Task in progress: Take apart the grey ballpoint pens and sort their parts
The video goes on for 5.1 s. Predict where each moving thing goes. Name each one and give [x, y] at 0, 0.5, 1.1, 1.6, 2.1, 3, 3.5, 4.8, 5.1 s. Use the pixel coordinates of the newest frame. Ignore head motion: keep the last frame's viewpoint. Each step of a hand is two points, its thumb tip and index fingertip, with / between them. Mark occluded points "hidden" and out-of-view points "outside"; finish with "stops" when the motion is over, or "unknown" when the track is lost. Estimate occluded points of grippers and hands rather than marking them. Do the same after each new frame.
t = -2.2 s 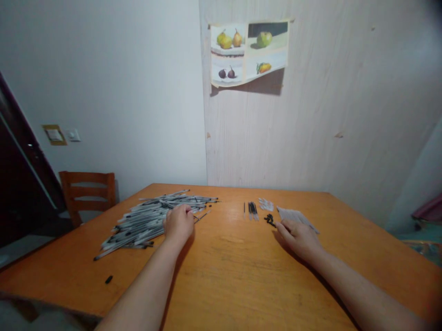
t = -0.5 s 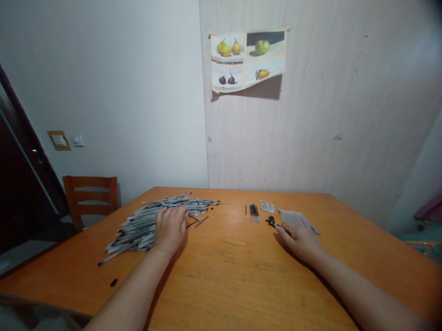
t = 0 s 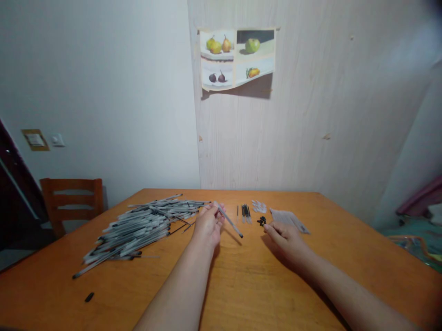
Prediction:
grey ballpoint pen: [230, 222] [241, 223] [244, 217] [259, 231] [267, 233] [268, 231] [251, 227] [233, 222] [233, 223]
translucent pen cap: hidden hidden hidden hidden hidden [273, 223] [297, 211] [265, 206] [263, 206]
left hand: [217, 204]/[216, 204] [226, 210]/[224, 211] [249, 219]/[250, 219] [264, 232]/[266, 234] [268, 232]/[270, 243] [269, 229]/[273, 242] [251, 222]/[257, 230] [232, 218]/[238, 222] [232, 218]/[238, 221]
right hand: [265, 227]/[273, 241] [255, 237]/[259, 249] [258, 233]/[259, 246] [278, 212]/[269, 219] [271, 216]/[268, 224] [274, 214]/[269, 225] [299, 204]/[294, 212] [268, 206]/[267, 207] [266, 207]/[265, 208]

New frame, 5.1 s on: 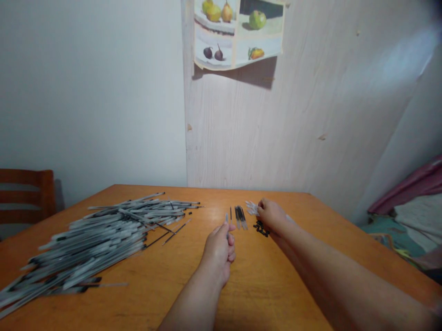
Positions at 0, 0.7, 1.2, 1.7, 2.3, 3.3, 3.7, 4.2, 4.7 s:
grey ballpoint pen: [227, 230] [226, 236] [230, 232] [236, 226] stops
left hand: [226, 224]/[233, 228] [226, 225]/[231, 225] [228, 222]/[230, 222] [237, 220]/[237, 223] stops
right hand: [261, 209]/[260, 210] [264, 206]/[263, 210] [243, 243]/[241, 256] [248, 243]/[249, 254] [248, 247]/[254, 250] [247, 245]/[255, 248] [251, 239]/[250, 252] [247, 244]/[254, 248] [248, 242]/[251, 249]

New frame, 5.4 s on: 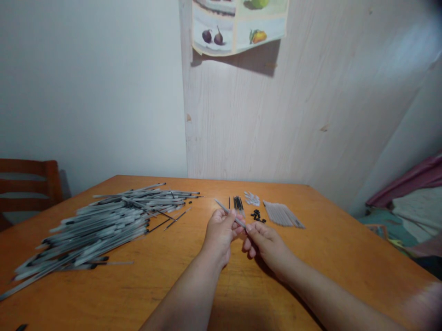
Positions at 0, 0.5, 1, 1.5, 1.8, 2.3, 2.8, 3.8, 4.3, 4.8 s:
grey ballpoint pen: [231, 214] [230, 214] [226, 213] [219, 215] [220, 215] [220, 214] [221, 215] [209, 213] stops
small black pen tip: hidden [246, 229] [244, 230] [265, 213] [265, 211] [264, 213] [264, 213] hidden hidden hidden
thin black ink refill: hidden hidden hidden hidden hidden hidden hidden [243, 226] [248, 205] [240, 206]
left hand: [235, 208]/[233, 215] [235, 208]/[232, 215] [228, 209]/[228, 214] [220, 210]/[221, 214] [222, 211]/[222, 214] [222, 211]/[223, 214] [222, 211]/[223, 214] [213, 207]/[213, 211] stops
right hand: [247, 225]/[246, 238] [244, 229]/[248, 233] [245, 228]/[247, 234] [262, 213]/[266, 219] [265, 212]/[269, 218] [263, 214]/[265, 219] [265, 212]/[268, 220] [267, 235]/[271, 245] [258, 217]/[263, 224] [244, 212]/[249, 218]

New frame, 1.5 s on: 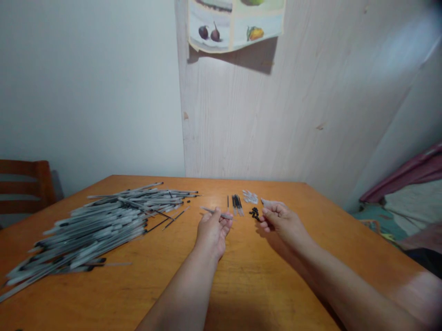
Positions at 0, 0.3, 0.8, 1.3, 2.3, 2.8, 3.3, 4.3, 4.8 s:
grey ballpoint pen: [218, 213] [218, 213] [219, 213] [219, 214] [208, 212] [205, 210] [207, 210] [222, 211] [250, 204]
thin black ink refill: hidden hidden hidden hidden [241, 224] [247, 203] [239, 204] hidden hidden
left hand: [218, 209]/[220, 212] [220, 209]/[221, 213] [221, 209]/[221, 213] [221, 209]/[222, 213] [212, 206]/[211, 210] [210, 206]/[211, 210] [211, 206]/[212, 209] [227, 207]/[226, 212] [234, 207]/[233, 213]
right hand: [261, 210]/[264, 216] [263, 210]/[267, 216] [261, 212]/[263, 217] [263, 210]/[266, 217] [266, 232]/[270, 242] [256, 214]/[261, 222] [242, 210]/[247, 216] [234, 222]/[237, 227] [262, 216]/[265, 223]

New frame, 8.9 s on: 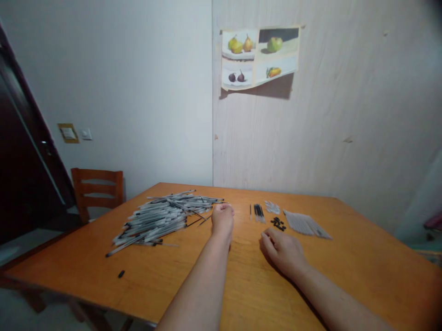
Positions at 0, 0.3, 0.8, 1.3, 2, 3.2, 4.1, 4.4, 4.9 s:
grey ballpoint pen: hidden hidden hidden hidden hidden [243, 222] [255, 228] [271, 237] [278, 231]
right hand: [264, 236]/[267, 245] [265, 237]/[269, 246] [264, 238]/[266, 245] [264, 237]/[266, 246] [263, 238]/[265, 247] [256, 239]/[259, 252] [269, 223]/[270, 235] [283, 214]/[276, 225] [285, 215]/[278, 225]

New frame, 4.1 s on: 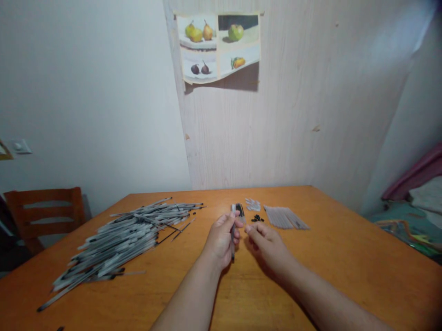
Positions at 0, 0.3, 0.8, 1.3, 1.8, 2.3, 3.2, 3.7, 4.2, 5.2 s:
grey ballpoint pen: [233, 234] [250, 242] [256, 235] [254, 241] [228, 238] [229, 237] [230, 239] [231, 239] [229, 237] [240, 218]
translucent pen cap: hidden hidden [262, 221] [275, 215] [273, 217] [260, 209] [245, 201] [247, 202] hidden hidden
left hand: [235, 214]/[238, 215] [260, 229]/[257, 233] [263, 225]/[261, 236] [263, 230]/[261, 235] [232, 220]/[234, 220] [231, 220]/[231, 222] [231, 220]/[231, 223] [231, 221]/[232, 224] [228, 220]/[231, 220] [242, 218]/[244, 217]
right hand: [247, 228]/[249, 240] [260, 215]/[255, 227] [262, 215]/[257, 227] [273, 207]/[268, 216] [273, 209]/[274, 216] unknown

